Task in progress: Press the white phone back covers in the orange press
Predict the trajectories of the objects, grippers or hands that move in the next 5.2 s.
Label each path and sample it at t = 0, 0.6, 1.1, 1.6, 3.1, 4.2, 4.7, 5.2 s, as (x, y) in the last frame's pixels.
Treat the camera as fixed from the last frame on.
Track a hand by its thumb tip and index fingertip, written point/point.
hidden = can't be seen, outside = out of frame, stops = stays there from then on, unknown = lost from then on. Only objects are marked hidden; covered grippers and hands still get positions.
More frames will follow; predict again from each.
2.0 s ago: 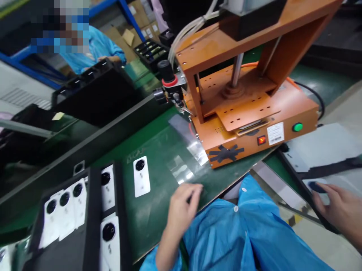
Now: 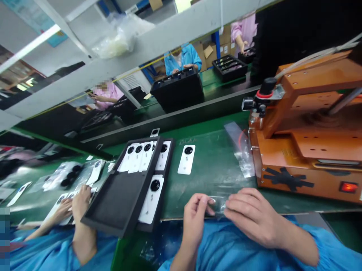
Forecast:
white phone back cover: (186, 160) (186, 160) (209, 175) (223, 188) (222, 186) (182, 153) stops
white phone back cover: (154, 133) (154, 133) (154, 133) (154, 133) (154, 133) (154, 133) (166, 130) (177, 128)
left hand: (204, 197)/(210, 203) (185, 237)/(182, 246) (214, 195)/(214, 183) (225, 211)/(224, 198) (227, 209)/(224, 197) (195, 163)/(191, 159) unknown
right hand: (238, 219)/(226, 219) (225, 183)/(225, 186) (230, 165)/(230, 168) (223, 167)/(222, 170) (224, 167)/(224, 170) (242, 205)/(239, 204) (248, 200)/(245, 202) (248, 200)/(245, 201)

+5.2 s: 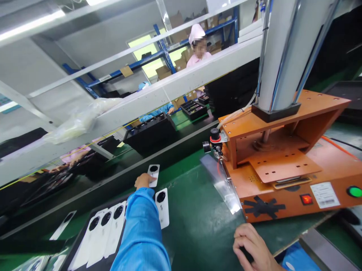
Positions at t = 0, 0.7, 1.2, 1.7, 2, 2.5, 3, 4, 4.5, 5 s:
white phone back cover: (153, 175) (206, 243) (204, 242) (201, 238) (202, 237) (202, 237) (205, 237) stops
left hand: (158, 168)/(153, 166) (214, 263)/(206, 240) outside/(217, 255) stops
right hand: (241, 247)/(237, 250) (233, 243)/(233, 247) (210, 217)/(210, 221) (206, 221)/(205, 225) (206, 219)/(206, 223) (206, 218)/(207, 221) (207, 220)/(207, 219) (206, 218)/(208, 223) (206, 215)/(208, 221) (203, 220)/(207, 220)

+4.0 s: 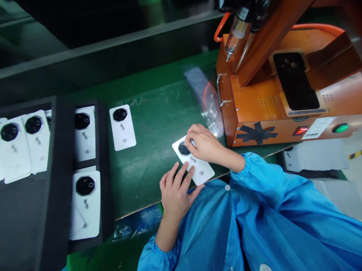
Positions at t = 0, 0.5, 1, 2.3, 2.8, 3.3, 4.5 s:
white phone back cover: (193, 160) (194, 159) (194, 159) outside outside outside outside
left hand: (200, 183)/(194, 168) (200, 183)/(194, 168) (200, 183)/(194, 168) (351, 65)/(334, 68) outside/(355, 86) outside (260, 168)/(255, 172)
right hand: (187, 142)/(188, 146) (187, 139)/(188, 144) (184, 143)/(188, 143) outside (323, 133)/(311, 125) (328, 126)/(304, 127) (341, 150)/(351, 135)

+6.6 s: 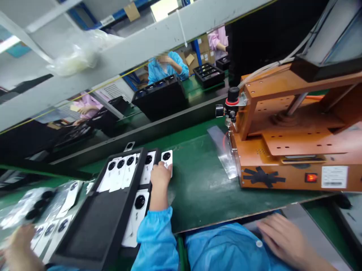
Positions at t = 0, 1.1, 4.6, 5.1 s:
white phone back cover: (167, 163) (192, 174) hidden hidden
white phone back cover: (130, 147) (130, 147) (145, 143) (146, 139)
left hand: (171, 165)/(165, 164) (185, 176)/(187, 172) (153, 144)/(147, 143) (150, 131)/(146, 130)
right hand: (264, 230)/(254, 225) (231, 205)/(228, 204) (230, 207)/(222, 196) (213, 204)/(212, 188)

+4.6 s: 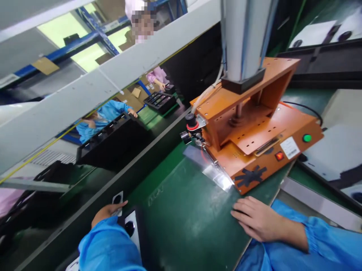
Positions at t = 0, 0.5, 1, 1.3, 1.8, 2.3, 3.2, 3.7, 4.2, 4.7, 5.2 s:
white phone back cover: (117, 204) (117, 197) (174, 202) (190, 233) (190, 234) (190, 234) (207, 238) stops
left hand: (129, 198)/(120, 202) (118, 185)/(112, 187) (167, 205)/(159, 197) (190, 237)/(174, 231) (225, 224)/(220, 216) (224, 218)/(224, 215) (224, 250)/(211, 237) (226, 258)/(209, 246) stops
right hand: (244, 222)/(231, 215) (227, 230)/(218, 213) (236, 254)/(221, 235) (249, 239)/(235, 222) (225, 219)/(221, 214) (230, 220)/(230, 217) (206, 222)/(210, 224) (192, 223)/(194, 225) stops

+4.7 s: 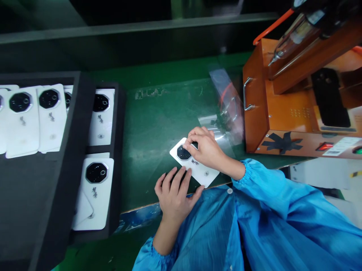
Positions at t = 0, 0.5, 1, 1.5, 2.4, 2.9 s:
white phone back cover: hidden hidden hidden outside (280, 178) (274, 193)
white phone back cover: (194, 162) (194, 162) (194, 165) (250, 200) outside (343, 116)
left hand: (199, 185)/(192, 170) (199, 184)/(192, 170) (198, 184)/(193, 171) (239, 167)/(235, 154) (301, 181)/(284, 180) (269, 191)/(269, 195)
right hand: (185, 145)/(186, 148) (184, 146)/(187, 149) (190, 152)/(185, 142) (260, 224)/(240, 210) outside (344, 124)/(322, 116)

